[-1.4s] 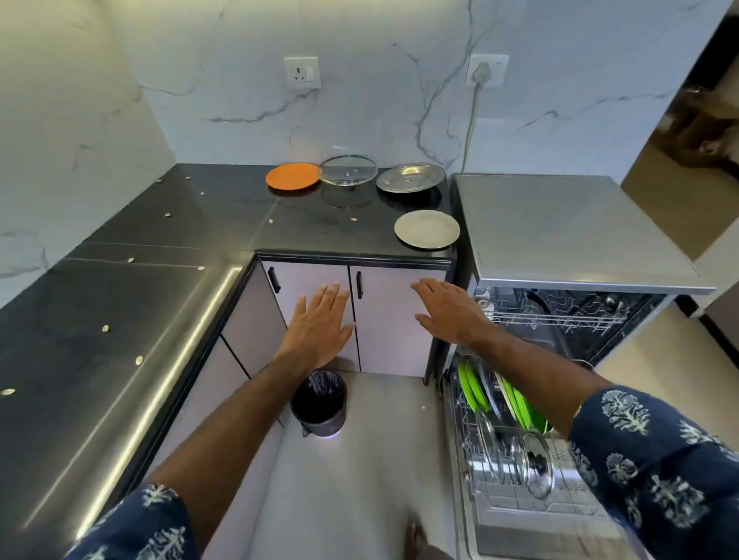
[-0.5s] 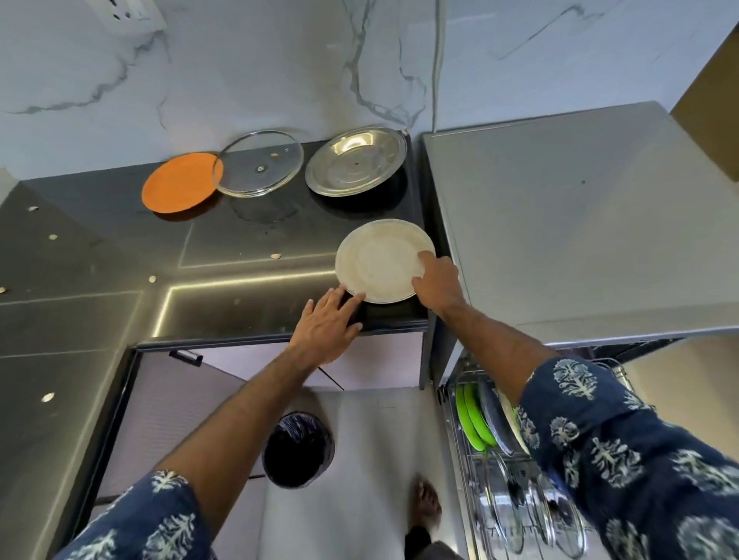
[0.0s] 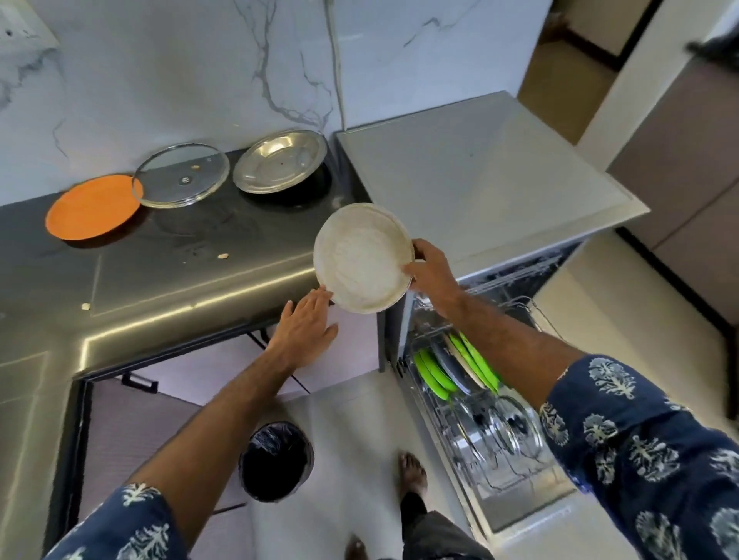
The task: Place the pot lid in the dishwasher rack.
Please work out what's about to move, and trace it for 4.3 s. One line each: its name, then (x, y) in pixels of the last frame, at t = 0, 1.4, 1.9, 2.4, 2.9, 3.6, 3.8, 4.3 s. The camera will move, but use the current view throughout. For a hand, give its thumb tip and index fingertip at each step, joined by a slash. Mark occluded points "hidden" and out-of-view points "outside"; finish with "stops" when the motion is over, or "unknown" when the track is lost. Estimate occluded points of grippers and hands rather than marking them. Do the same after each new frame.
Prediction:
cream plate: (364, 257) (634, 370) (571, 334) (540, 329) (547, 333) (547, 333) hidden hidden
left hand: (335, 323)/(330, 292) (555, 370)/(559, 353) (521, 340)/(527, 332) (514, 339)/(526, 327) (534, 353)/(549, 329) (518, 391)/(506, 340) (406, 412)/(382, 358) (195, 409)/(154, 358)
right hand: (406, 275)/(401, 255) (636, 386)/(632, 370) (573, 352)/(572, 339) (543, 351)/(540, 336) (573, 368)/(573, 350) (581, 374)/(568, 329) (500, 370)/(489, 318) (307, 350)/(286, 305)

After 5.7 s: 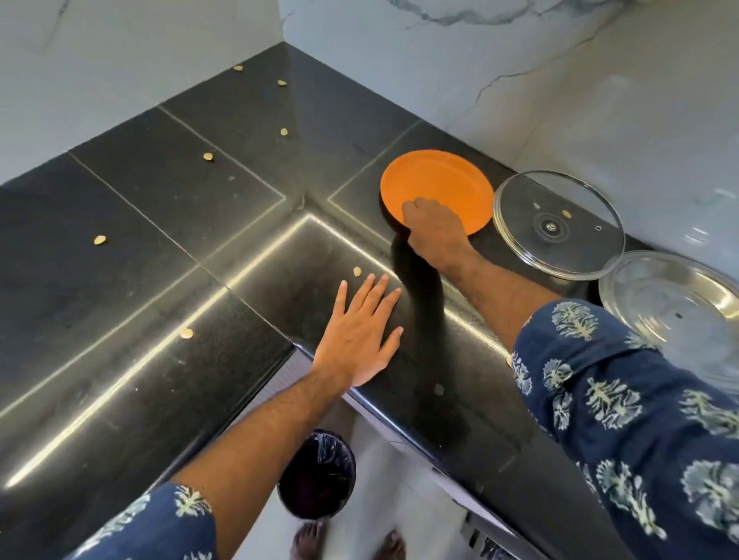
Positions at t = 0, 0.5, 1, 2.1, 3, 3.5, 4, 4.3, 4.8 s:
orange plate: (436, 191) (446, 255) outside outside outside outside outside stops
left hand: (399, 326)/(395, 288) (369, 298)/(373, 285) outside outside outside outside outside outside outside
right hand: (423, 228)/(415, 220) (503, 315)/(499, 297) outside outside outside outside outside outside outside

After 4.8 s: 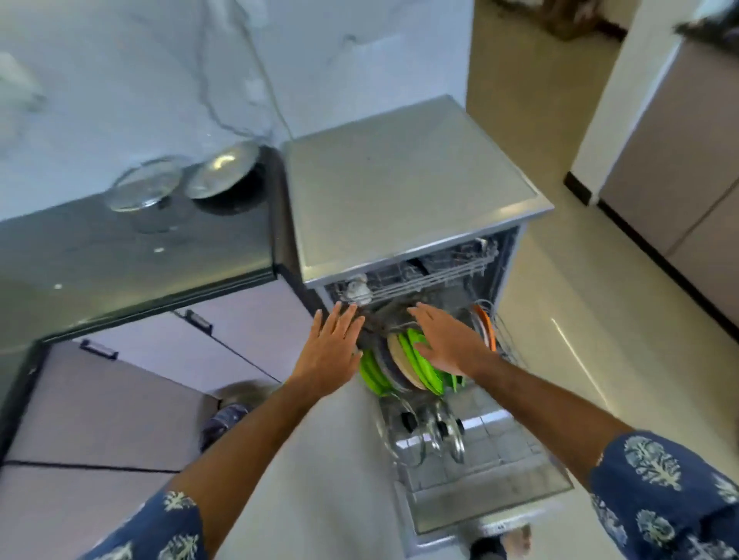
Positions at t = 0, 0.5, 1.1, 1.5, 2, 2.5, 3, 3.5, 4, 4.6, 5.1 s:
stainless steel lid: (223, 170) (223, 170) (223, 170) (223, 170) (223, 171) (320, 241) (513, 430) (512, 403) (481, 399) (480, 404) (474, 424)
left hand: (357, 355)/(357, 320) (141, 334)/(129, 297) (199, 249)/(194, 230) (210, 257)/(204, 236) (207, 258)/(205, 239) (272, 297)/(289, 284) (393, 413)/(403, 402) (455, 429)/(467, 412) (449, 429)/(459, 412) (443, 428)/(456, 406) (410, 404)/(418, 373)
right hand: (416, 343)/(414, 308) (216, 298)/(206, 266) (224, 188)/(242, 177) (230, 179)/(234, 179) (242, 192)/(241, 182) (352, 296)/(344, 288) (539, 458)/(537, 441) (529, 417)/(530, 402) (492, 417)/(489, 402) (481, 417)/(494, 408) (448, 399)/(458, 362)

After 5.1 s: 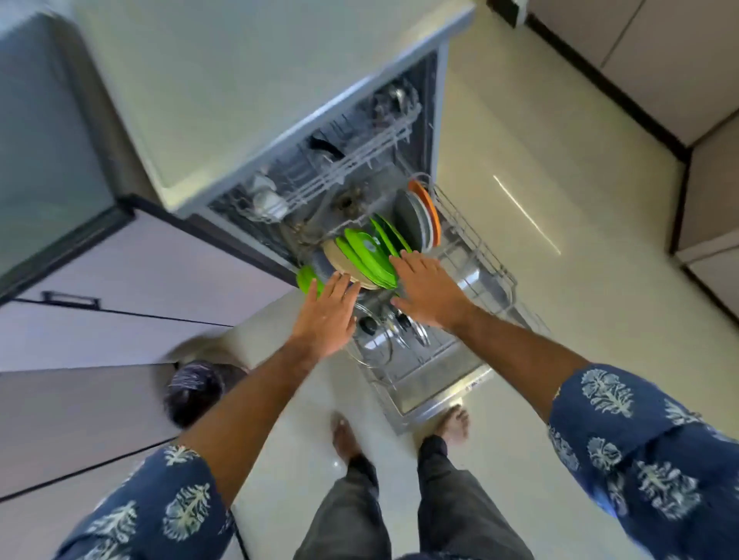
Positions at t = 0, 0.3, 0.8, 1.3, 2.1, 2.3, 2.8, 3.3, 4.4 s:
glass pot lid: outside outside outside outside outside outside outside (198, 371) (480, 261)
left hand: (352, 317)/(354, 280) (218, 310)/(209, 266) outside outside outside outside outside (159, 328)/(164, 313) (444, 281)/(441, 272)
right hand: (393, 299)/(395, 253) (255, 294)/(244, 237) outside outside outside outside (4, 283)/outside (255, 348)/(269, 325) (502, 270)/(495, 253)

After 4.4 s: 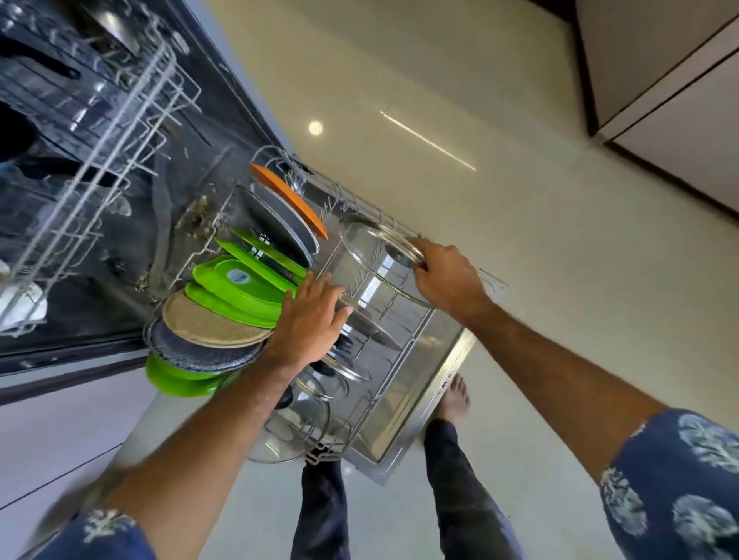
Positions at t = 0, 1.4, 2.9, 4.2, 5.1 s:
glass pot lid: (386, 260) (370, 259) (346, 254) (353, 260) (358, 263)
left hand: (349, 305)/(342, 289) (347, 305)/(340, 296) (346, 304)/(339, 297) (347, 305)/(341, 295) (349, 358)/(350, 334)
right hand: (420, 260)/(403, 237) (386, 250)/(380, 239) (371, 264)/(369, 256) (379, 287)/(379, 263) (420, 338)/(422, 314)

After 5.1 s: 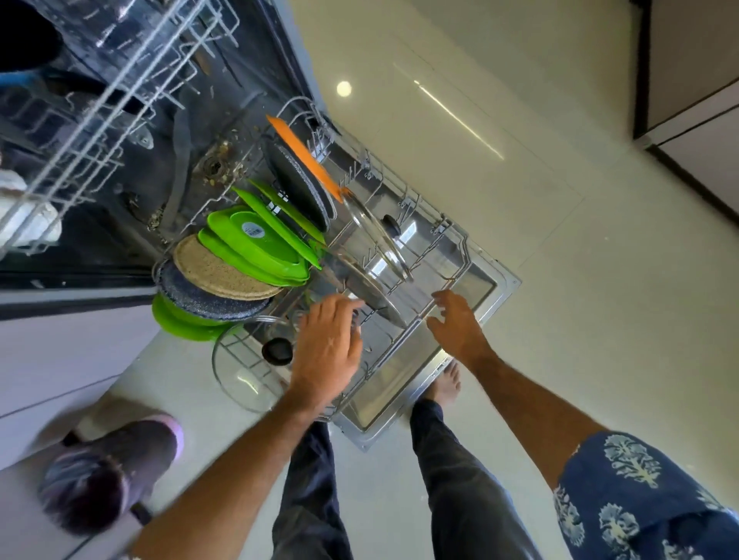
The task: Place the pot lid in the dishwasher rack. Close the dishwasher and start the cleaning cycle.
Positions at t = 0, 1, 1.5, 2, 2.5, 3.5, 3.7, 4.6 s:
wire dishwasher rack with plates: (323, 260) (309, 272) (282, 248) (252, 218) (211, 189) (173, 153) (167, 148) (175, 154)
left hand: (357, 328)/(361, 305) (329, 415)/(330, 415) (263, 383)/(276, 375) (261, 344)/(247, 338) (187, 313)/(202, 312) (143, 255)/(152, 254) (136, 240)/(157, 245) (334, 352)/(330, 341)
right hand: (428, 318)/(433, 296) (401, 321)/(394, 323) (360, 301)/(358, 299) (323, 256)/(323, 261) (283, 227)/(278, 230) (217, 149)/(218, 175) (208, 144)/(212, 170) (433, 328)/(425, 336)

